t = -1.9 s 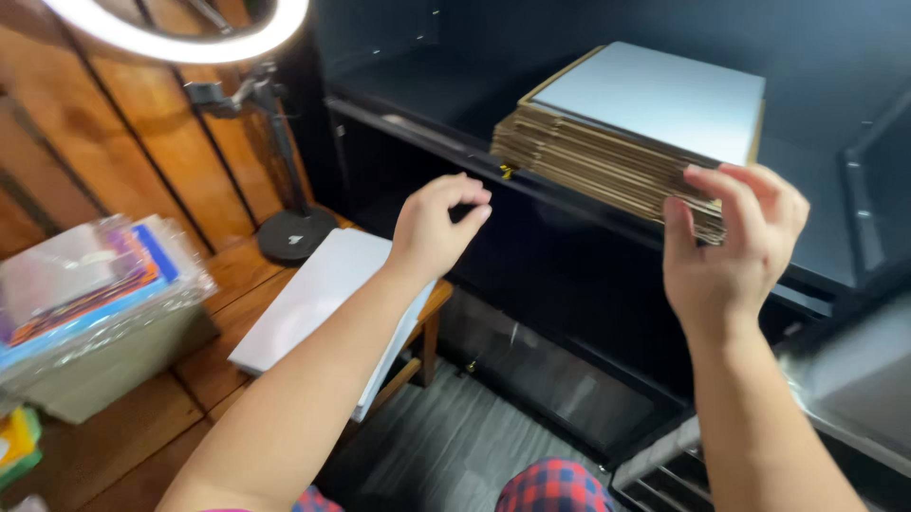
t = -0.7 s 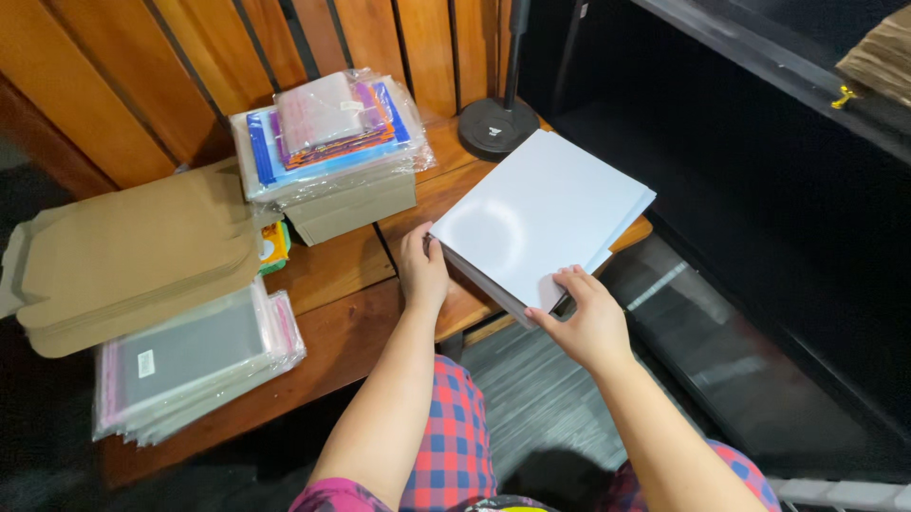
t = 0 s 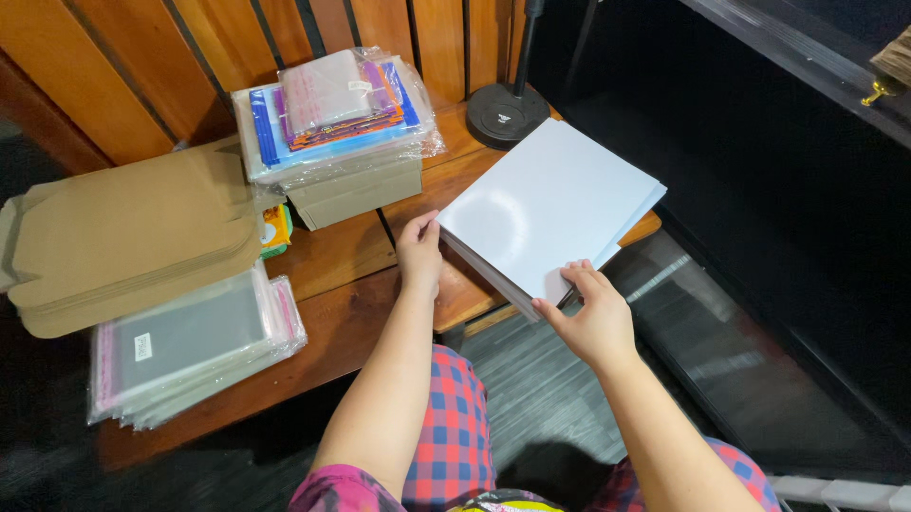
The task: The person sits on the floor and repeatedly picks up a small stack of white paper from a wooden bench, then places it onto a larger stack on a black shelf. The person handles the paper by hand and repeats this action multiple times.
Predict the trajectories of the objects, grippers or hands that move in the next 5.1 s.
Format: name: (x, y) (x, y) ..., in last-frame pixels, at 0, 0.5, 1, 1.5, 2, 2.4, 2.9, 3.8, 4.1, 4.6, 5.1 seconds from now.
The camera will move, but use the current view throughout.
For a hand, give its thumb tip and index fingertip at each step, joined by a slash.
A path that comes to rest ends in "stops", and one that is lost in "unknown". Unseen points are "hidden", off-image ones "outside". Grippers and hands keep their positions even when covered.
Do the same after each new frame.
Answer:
white paper sheet: (551, 210) (551, 210) (551, 210) (551, 212) (552, 211) (556, 209) (557, 206) (570, 215) (569, 214) (569, 214) (568, 206)
left hand: (433, 222)/(435, 212) (436, 221)/(435, 211) (438, 223)/(435, 212) (438, 222)/(434, 213) (442, 211)/(436, 202) (446, 201)/(444, 199) (472, 209)/(455, 194) (513, 260)/(486, 228) (511, 256)/(486, 227) (509, 258)/(483, 227) (524, 248)/(486, 205)
right hand: (536, 301)/(563, 274) (537, 303)/(564, 275) (536, 303)/(563, 275) (537, 303)/(563, 273) (536, 304)/(563, 275) (536, 305)/(563, 274) (545, 293)/(583, 264) (624, 288)/(642, 258) (622, 282)/(642, 258) (625, 277)/(626, 264) (625, 268)/(632, 241)

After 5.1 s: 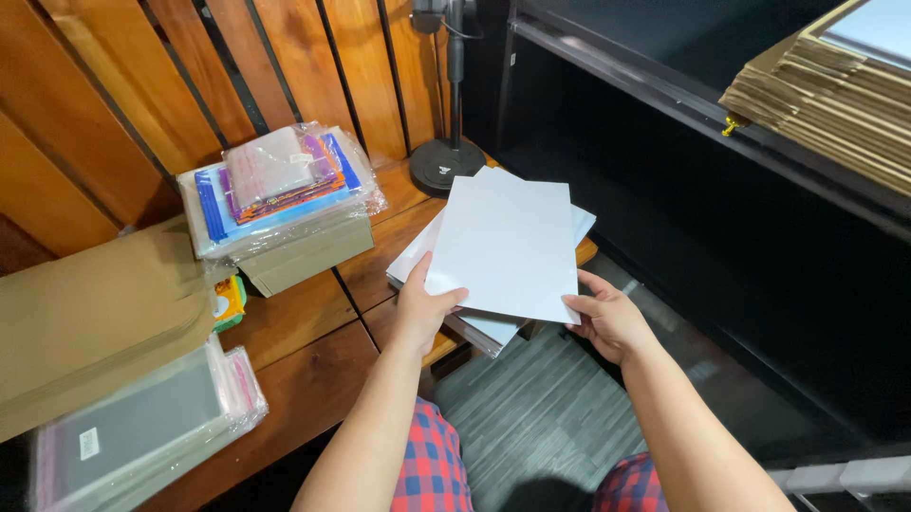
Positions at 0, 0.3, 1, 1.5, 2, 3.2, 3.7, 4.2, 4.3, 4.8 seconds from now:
white paper sheet: (505, 246) (515, 214) outside outside outside outside outside outside stops
left hand: (468, 291)/(429, 254) (478, 282)/(426, 223) (709, 103)/(629, 5) outside outside outside outside/(886, 0) outside/(881, 4) outside/(885, 3) outside/(880, 9)
right hand: (564, 297)/(568, 271) (580, 279)/(585, 245) outside outside outside outside outside outside outside outside

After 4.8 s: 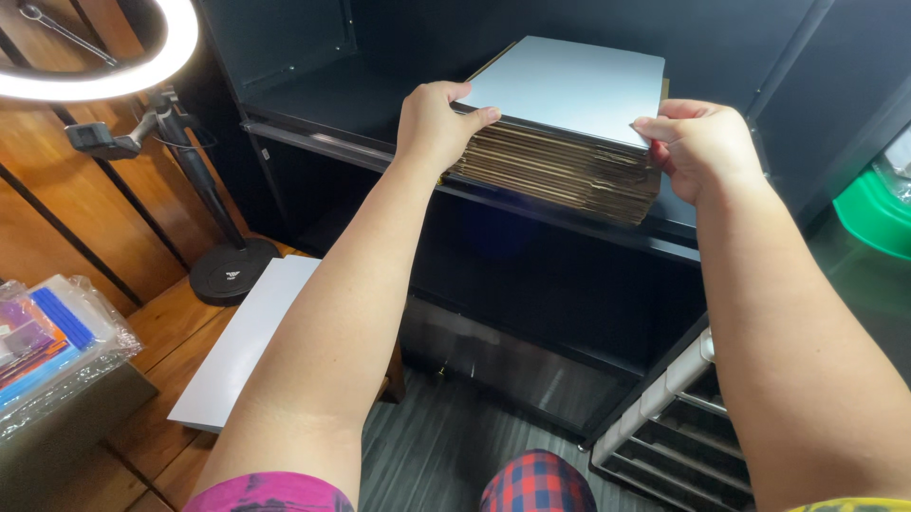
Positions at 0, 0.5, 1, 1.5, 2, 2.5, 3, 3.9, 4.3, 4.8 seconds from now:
white paper sheet: (245, 338) (245, 338) (245, 338) (245, 338) (245, 338) (245, 338) (245, 338) (141, 410) (141, 407) (143, 400)
left hand: (499, 112)/(468, 87) (483, 110)/(466, 92) (369, 286)/(369, 272) (204, 411)/(189, 401) (182, 428)/(164, 413) (194, 426)/(159, 411) (203, 427)/(159, 413) (215, 427)/(156, 413) (208, 417)/(149, 411) (175, 393)/(145, 382)
right hand: (635, 121)/(652, 108) (647, 130)/(653, 117) (569, 239)/(574, 227) (400, 346)/(393, 337) (302, 452)/(306, 416) (290, 444)/(314, 414) (290, 443)/(315, 416) (290, 442)/(312, 417) (290, 443)/(313, 415) (297, 428)/(318, 420)

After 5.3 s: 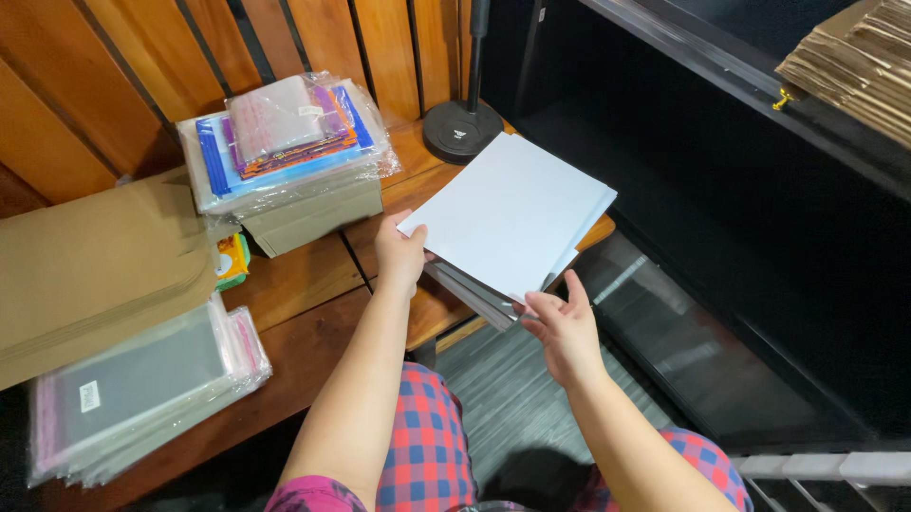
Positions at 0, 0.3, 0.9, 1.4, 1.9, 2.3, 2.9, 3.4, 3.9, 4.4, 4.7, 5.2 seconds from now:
white paper sheet: (505, 213) (509, 221) (511, 221) (510, 218) (509, 216) (508, 206) (573, 128) outside outside outside outside outside
left hand: (421, 227)/(407, 215) (426, 240)/(411, 228) (446, 263)/(434, 260) (457, 264)/(433, 240) (458, 261)/(428, 237) (471, 247)/(435, 215) (526, 234)/(461, 122) (758, 73)/outside outside outside outside outside
right hand: (526, 297)/(569, 278) (536, 303)/(561, 281) (573, 281)/(587, 255) (558, 275)/(580, 252) (568, 269)/(578, 263) (569, 261)/(572, 244) (663, 213)/(669, 174) outside outside outside outside outside

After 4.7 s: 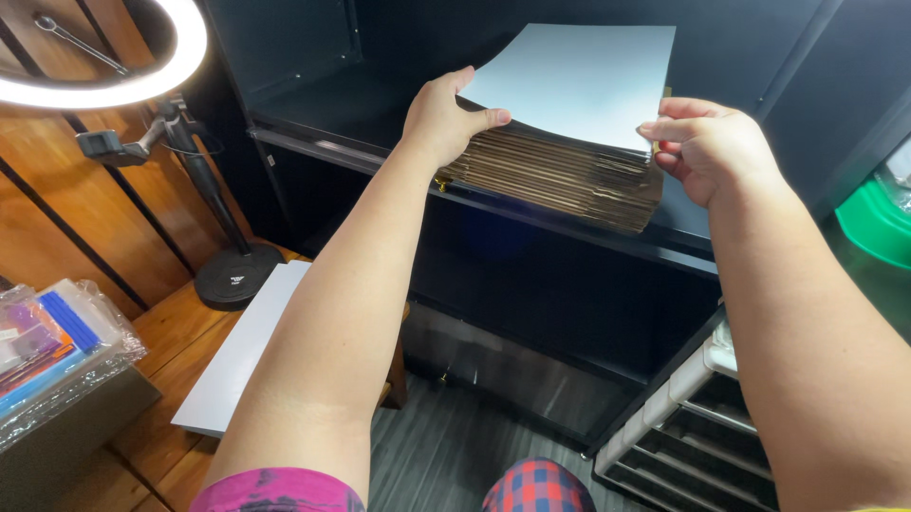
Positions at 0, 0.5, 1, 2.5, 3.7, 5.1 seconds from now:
white paper sheet: (576, 84) (580, 90) (576, 93) (495, 123) stops
white paper sheet: (245, 346) (245, 346) (245, 346) (245, 346) (245, 346) (243, 371)
left hand: (509, 115)/(469, 67) (510, 120)/(470, 78) (509, 123)/(470, 85) (192, 434)/(164, 421) (211, 431)/(172, 410) (187, 404)/(162, 396)
right hand: (639, 128)/(649, 108) (642, 131)/(650, 112) (641, 132)/(651, 119) (359, 388)/(352, 377) (294, 450)/(314, 416) (311, 420)/(355, 386)

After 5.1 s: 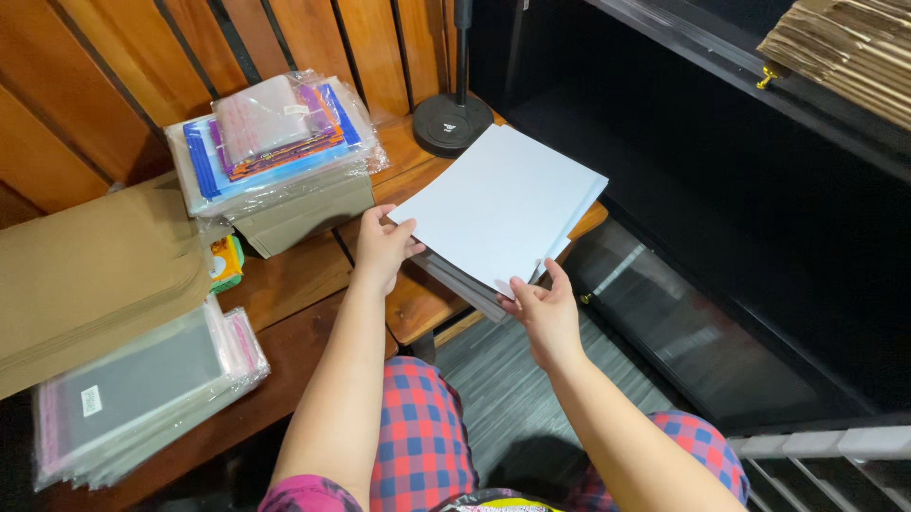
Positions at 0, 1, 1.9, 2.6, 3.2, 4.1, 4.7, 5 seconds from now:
white paper sheet: (497, 209) (503, 211) (507, 209) (508, 204) (511, 199) outside outside outside
left hand: (412, 223)/(391, 208) (433, 248)/(412, 230) (447, 264)/(424, 244) (448, 251)/(425, 232) (461, 245)/(437, 211) (709, 27)/outside outside outside
right hand: (514, 280)/(551, 267) (546, 289)/(569, 261) (560, 266)/(573, 249) (574, 259)/(576, 248) (571, 258)/(578, 231) outside outside outside

